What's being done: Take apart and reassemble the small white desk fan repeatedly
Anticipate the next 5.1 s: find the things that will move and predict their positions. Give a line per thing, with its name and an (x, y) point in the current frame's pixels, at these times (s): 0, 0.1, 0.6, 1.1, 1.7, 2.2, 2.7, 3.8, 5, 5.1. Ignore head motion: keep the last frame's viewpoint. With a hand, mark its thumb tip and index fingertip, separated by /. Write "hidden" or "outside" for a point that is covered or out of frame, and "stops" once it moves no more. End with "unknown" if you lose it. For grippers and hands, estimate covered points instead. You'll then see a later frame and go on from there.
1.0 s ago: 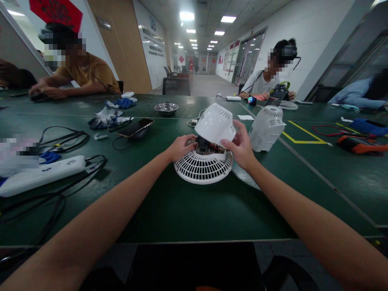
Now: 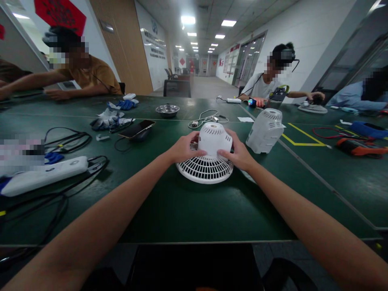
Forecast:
left hand: (205, 155)/(204, 135) (205, 154)/(204, 135) (207, 154)/(206, 137) (206, 158)/(207, 138) (204, 160)/(205, 124) (207, 162)/(206, 129) (204, 168)/(207, 129) (185, 135)/(187, 135) stops
right hand: (219, 151)/(222, 129) (218, 152)/(222, 130) (216, 154)/(221, 132) (217, 157)/(221, 135) (218, 158)/(220, 128) (218, 161)/(217, 131) (218, 161)/(216, 133) (221, 154)/(224, 127) (218, 155)/(223, 126) (218, 155)/(223, 126)

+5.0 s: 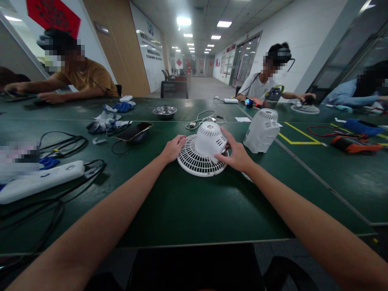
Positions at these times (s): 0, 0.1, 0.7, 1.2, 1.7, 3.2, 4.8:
round white fan grille with motor: (201, 160) (200, 160) (201, 160) (201, 160) (200, 160) (201, 159) (203, 145)
white vented motor cover: (210, 140) (210, 140) (211, 140) (211, 140) (210, 140) (210, 140) (238, 132)
right hand: (216, 156)/(220, 127) (216, 156)/(220, 126) (216, 156)/(220, 127) (215, 156)/(220, 126) (216, 155)/(220, 127) (216, 155)/(220, 127) (235, 138)/(243, 125)

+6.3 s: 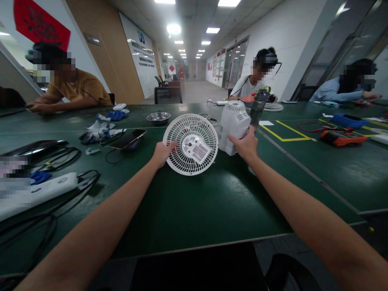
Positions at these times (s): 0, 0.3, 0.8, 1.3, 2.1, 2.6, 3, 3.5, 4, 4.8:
round white fan grille with motor: (190, 145) (190, 144) (191, 144) (192, 145) (191, 145) (192, 144) (192, 145) (190, 143) (190, 148) (186, 156)
white vented motor cover: hidden hidden hidden hidden (223, 129) (223, 138) (221, 140) (218, 142) stops
stack of white motor covers: (235, 124) (247, 121) (257, 125) (256, 126) (254, 131) stops
left hand: (177, 142)/(177, 144) (177, 142)/(177, 144) (177, 142)/(177, 145) (177, 142)/(177, 144) (177, 142)/(177, 144) (177, 141)/(177, 144) (177, 141)/(177, 144) (173, 136)/(175, 144) (163, 131)/(177, 142) (168, 139)/(172, 141)
right hand: (231, 134)/(246, 124) (241, 131)/(257, 123) (252, 131)/(270, 123) (254, 127)/(271, 119) (224, 140)/(235, 129) (221, 148)/(230, 137) (223, 142)/(225, 137) (206, 146)/(199, 151) unknown

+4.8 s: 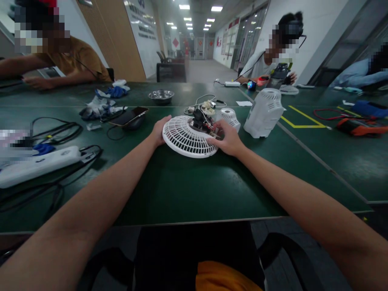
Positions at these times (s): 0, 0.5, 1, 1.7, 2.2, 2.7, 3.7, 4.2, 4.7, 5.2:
round white fan grille with motor: (191, 135) (195, 139) (196, 139) (198, 142) (196, 141) (197, 139) (201, 141) (195, 147) stops
white vented motor cover: (229, 120) (226, 117) (233, 111) (211, 101) (206, 108) (206, 110) (210, 109) (199, 113) (201, 112) (203, 119)
left hand: (172, 116)/(176, 118) (176, 123)/(176, 125) (178, 121)/(179, 122) (181, 120)/(184, 120) (182, 119)/(185, 118) (183, 119)/(186, 118) (197, 125)/(199, 116) (197, 136)/(194, 121) stops
right hand: (207, 139)/(213, 129) (220, 128)/(224, 115) (241, 110)/(235, 113) (217, 126)/(230, 107) (214, 134)/(224, 110) (216, 133)/(221, 107) (216, 132)/(221, 111) (206, 134)/(211, 111) (202, 136)/(209, 112) (205, 138)/(210, 112)

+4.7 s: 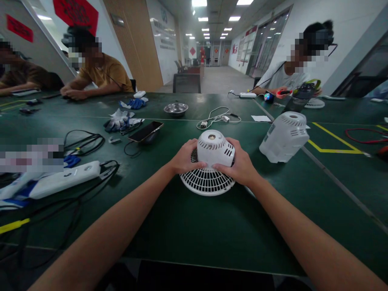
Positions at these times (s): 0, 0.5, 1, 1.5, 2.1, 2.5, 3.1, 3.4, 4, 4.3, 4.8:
round white fan grille with motor: (207, 176) (208, 179) (208, 178) (210, 180) (209, 181) (209, 181) (210, 169) (209, 166) (216, 148) (217, 150) (206, 145)
white vented motor cover: (215, 150) (217, 158) (216, 159) (214, 162) (213, 164) (213, 165) (221, 153) (221, 151) (237, 154) (243, 156) (254, 158)
left hand: (208, 166)/(208, 148) (209, 165)/(207, 147) (209, 164)/(206, 148) (212, 175)/(208, 132) (208, 175)/(211, 140) (208, 177)/(211, 139) (200, 150)/(199, 132) (190, 141)/(194, 142) (201, 147)/(198, 147) (201, 147)/(197, 147) (194, 146)/(191, 145)
right hand: (215, 166)/(223, 140) (217, 169)/(224, 142) (219, 169)/(225, 144) (221, 172)/(224, 138) (224, 175)/(222, 140) (222, 176)/(220, 141) (225, 163)/(232, 131) (222, 167)/(232, 133) unknown

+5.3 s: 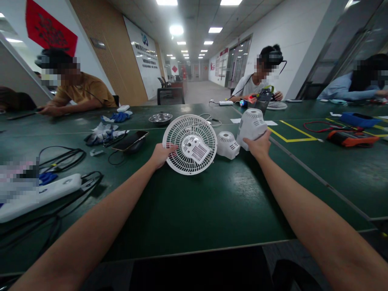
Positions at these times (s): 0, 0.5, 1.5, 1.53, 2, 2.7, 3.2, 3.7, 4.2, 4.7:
white vented motor cover: hidden hidden hidden hidden hidden hidden (257, 106) (223, 136) (223, 140) (224, 141)
stack of white motor covers: (252, 129) (238, 120) (253, 126) (253, 126) (253, 126) (254, 125) (247, 135) stops
right hand: (244, 139)/(263, 129) (233, 133)/(251, 119) (252, 128)/(271, 118) (253, 127)/(271, 118) unknown

